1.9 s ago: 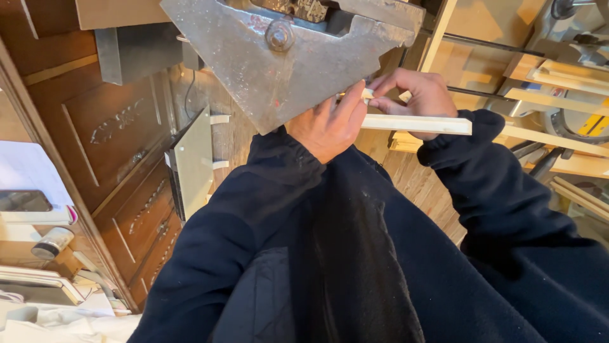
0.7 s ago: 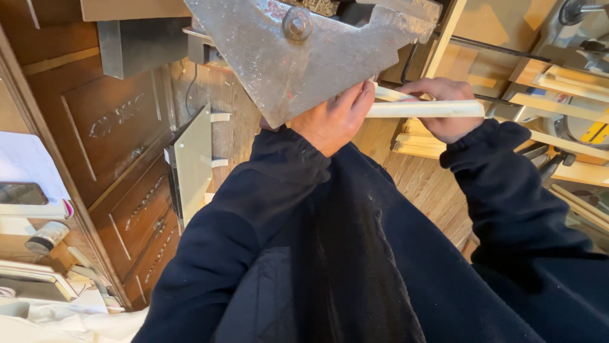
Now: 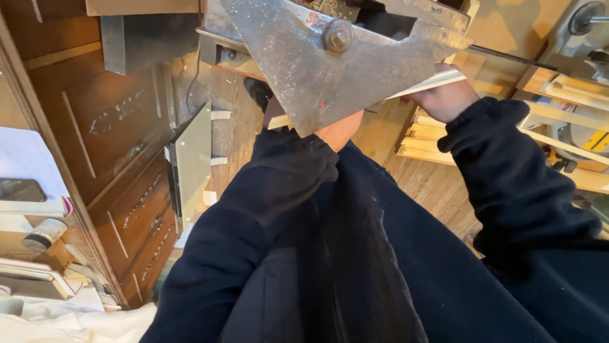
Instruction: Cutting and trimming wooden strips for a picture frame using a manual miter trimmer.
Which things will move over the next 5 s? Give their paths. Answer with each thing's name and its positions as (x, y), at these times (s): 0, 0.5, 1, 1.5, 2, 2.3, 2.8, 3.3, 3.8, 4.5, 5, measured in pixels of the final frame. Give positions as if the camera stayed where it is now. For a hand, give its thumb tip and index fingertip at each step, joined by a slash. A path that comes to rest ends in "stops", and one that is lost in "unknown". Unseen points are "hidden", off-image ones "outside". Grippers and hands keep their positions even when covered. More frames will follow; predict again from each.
short mitered wooden strip: (392, 94) (412, 92) (390, 95) (361, 92) (362, 90) (363, 89) (364, 89) (365, 87) (363, 89) stops
long thin wooden strip: (529, 134) (545, 133) (544, 143) (575, 156) (579, 155) (578, 153) (586, 147) (588, 142) (587, 142) (554, 144) (545, 140)
left hand: (360, 97)/(360, 81) (355, 96)/(356, 78) (357, 94)/(358, 73) (348, 88)/(349, 77) (350, 88)/(349, 75) (349, 87)/(350, 74) (350, 87)/(349, 77) (350, 87)/(348, 79) (346, 88)/(347, 78) stops
right hand: (405, 92)/(403, 93) (404, 98)/(401, 82) (394, 90)/(391, 92) (390, 83)/(386, 85) (388, 84)/(387, 85) (388, 82)/(389, 86) (389, 76)/(392, 85) (385, 73)/(391, 79) (385, 74)/(389, 81) (393, 79)/(393, 86) (388, 80)/(386, 85)

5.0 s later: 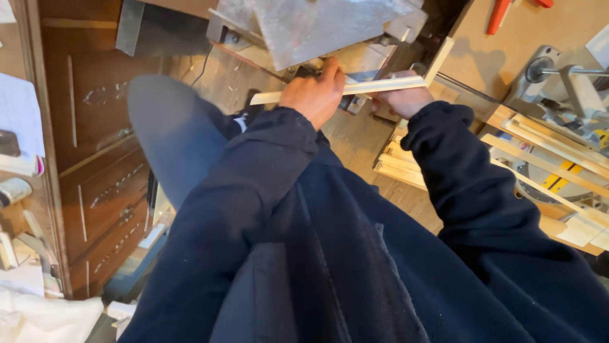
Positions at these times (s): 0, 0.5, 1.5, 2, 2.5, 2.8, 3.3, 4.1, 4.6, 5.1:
short mitered wooden strip: (344, 90) (356, 104) (113, 96) (141, 113) (235, 198) (271, 177) (188, 82) (183, 70) (208, 82) (253, 103)
long thin wooden strip: (497, 164) (485, 165) (411, 188) (400, 195) (398, 195) (430, 199) (440, 183) (403, 159) (373, 149) (371, 164)
small wooden offcut stick: hidden hidden (143, 105) (165, 128) (181, 123) (192, 120) (208, 115) (197, 108) (207, 112) (217, 116)
small wooden offcut piece: hidden hidden hidden hidden (340, 153) (344, 157) (354, 150) (351, 133) (298, 117) (276, 127)
left hand: (332, 86)/(334, 76) (340, 95)/(344, 82) (150, 113)/(140, 104) (171, 129)/(159, 122) (232, 174)/(239, 163) (268, 160)/(279, 147) (226, 116)/(226, 109) (192, 96)/(211, 83) (186, 102)/(192, 92) (232, 131)/(234, 81)
right hand: (372, 90)/(370, 95) (388, 110)/(391, 106) (352, 159)/(374, 152) (339, 165)/(360, 159) (337, 167)/(350, 159) (336, 161)/(347, 157) (338, 143)/(355, 149) (336, 129)/(354, 131) (288, 108)/(300, 106) (263, 116)/(277, 114)

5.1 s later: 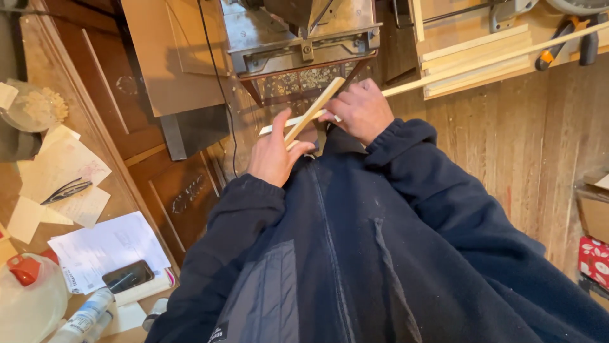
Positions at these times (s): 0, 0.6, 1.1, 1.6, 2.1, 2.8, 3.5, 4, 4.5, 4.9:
short mitered wooden strip: (309, 114) (322, 98) (345, 93) (401, 68) (415, 165) (444, 51) (324, 120) (332, 124) (314, 89) (306, 116)
long thin wooden strip: (433, 78) (451, 69) (453, 74) (451, 75) (448, 75) (441, 79) (445, 76) (437, 75) (416, 90) (414, 95)
small wooden offcut stick: (292, 145) hidden hidden hidden hidden hidden hidden (243, 171) (260, 162) (257, 164)
small wooden offcut piece: (337, 118) (363, 91) (391, 72) (437, 100) (471, 120) hidden hidden hidden hidden hidden
left hand: (309, 147)/(286, 111) (309, 128)/(292, 118) (315, 129)/(296, 123) (304, 136)/(294, 126) (287, 133)/(282, 126) (288, 136)/(286, 130) (281, 141)/(284, 136) (253, 164)/(234, 148) (272, 147)/(257, 141) (266, 148)/(253, 145)
right hand: (322, 118)/(330, 109) (333, 95)/(324, 89) (359, 84)/(356, 78) (474, 18)/(477, 14) (467, 123)/(464, 126) (414, 139)/(412, 137) (367, 116)/(367, 87) (371, 115)/(372, 98) (361, 102)/(364, 92) (358, 113)/(360, 96)

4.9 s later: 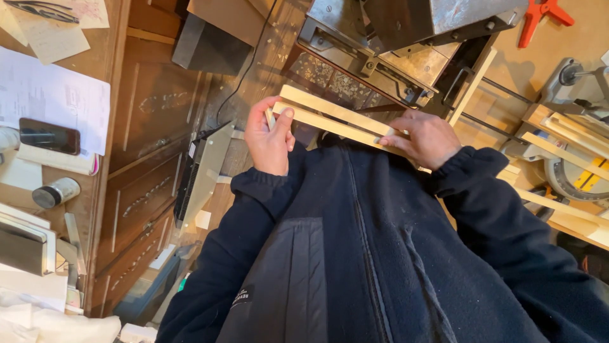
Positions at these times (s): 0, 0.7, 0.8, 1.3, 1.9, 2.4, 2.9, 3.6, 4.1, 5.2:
short mitered wooden strip: (339, 111) (330, 117) (331, 117) (325, 117) (323, 116) (325, 119) (376, 144) outside outside outside
long thin wooden strip: (438, 166) (432, 163) (433, 162) (433, 161) (433, 160) (456, 166) (503, 184) (458, 92) (374, 8) outside
small wooden offcut stick: (270, 118) (265, 119) (266, 119) (265, 120) (266, 119) (250, 110) hidden hidden hidden hidden
left hand: (288, 111)/(279, 99) (284, 109)/(275, 100) (283, 109)/(276, 101) (283, 108)/(275, 102) (283, 107)/(275, 104) (266, 90)/(256, 80) (362, 145)/(359, 139) (306, 7)/outside outside outside
right hand: (382, 143)/(393, 131) (376, 142)/(383, 136) (376, 140)/(383, 136) (371, 134)/(380, 136) (361, 155)/(384, 136) (370, 148)/(385, 138) (392, 153)/(403, 146) (496, 125)/(495, 118) (496, 86)/(499, 89) (340, 1)/outside

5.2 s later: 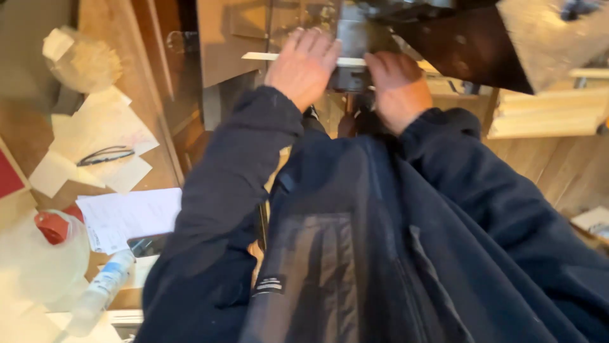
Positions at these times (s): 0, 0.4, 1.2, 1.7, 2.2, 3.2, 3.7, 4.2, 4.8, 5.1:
short mitered wooden strip: (304, 59) (301, 58) (301, 62) (305, 60) (309, 71) (306, 64) (303, 58) (272, 48) hidden hidden
long thin wooden strip: (433, 69) (424, 83) (422, 90) (428, 86) (439, 84) (546, 82) (549, 78) (548, 77) (543, 77) (542, 77)
small wooden offcut stick: hidden (235, 87) (240, 66) (238, 67) (292, 158) hidden hidden hidden hidden hidden
left hand: (322, 67)/(331, 48) (231, 65)/(221, 47) (247, 60)/(245, 53) (249, 55)/(243, 44) (297, 143)/(305, 141) (363, 57)/(372, 43) (363, 65)/(362, 57) (364, 65)/(374, 56) stops
right hand: (377, 86)/(368, 57) (369, 87)/(356, 63) (365, 89)/(356, 69) (370, 88)/(360, 65) (379, 94)/(367, 73) (374, 85)/(375, 73) (377, 84)/(384, 64) stops

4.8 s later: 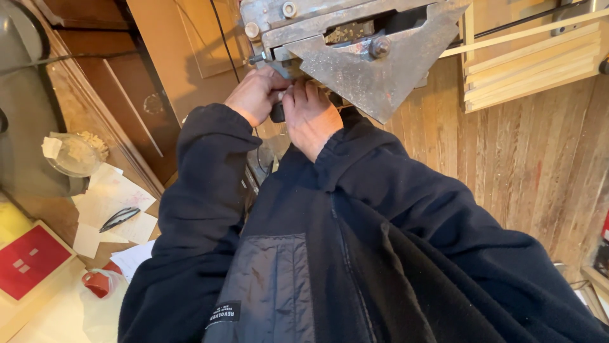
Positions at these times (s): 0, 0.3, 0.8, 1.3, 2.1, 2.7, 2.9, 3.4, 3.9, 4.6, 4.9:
short mitered wooden strip: hidden hidden hidden hidden hidden (188, 121) (188, 121) (190, 124) (217, 109) (216, 114) (215, 115)
long thin wooden strip: (447, 52) (447, 52) (453, 52) (451, 52) (444, 57) (438, 60) (433, 61) (417, 68) (415, 62) (416, 60) (442, 55)
small wooden offcut piece: hidden hidden hidden hidden hidden hidden hidden (296, 145) (336, 157) (347, 152) hidden
right hand: (292, 113)/(293, 91) (293, 111)/(294, 91) (291, 111)/(292, 94) (292, 111)/(292, 91) (294, 112)/(292, 96) (294, 113)/(291, 92) (296, 114)/(291, 91) (299, 133)/(286, 104) (337, 159)/(330, 152) (345, 152)/(337, 146) (394, 83)/(389, 58)

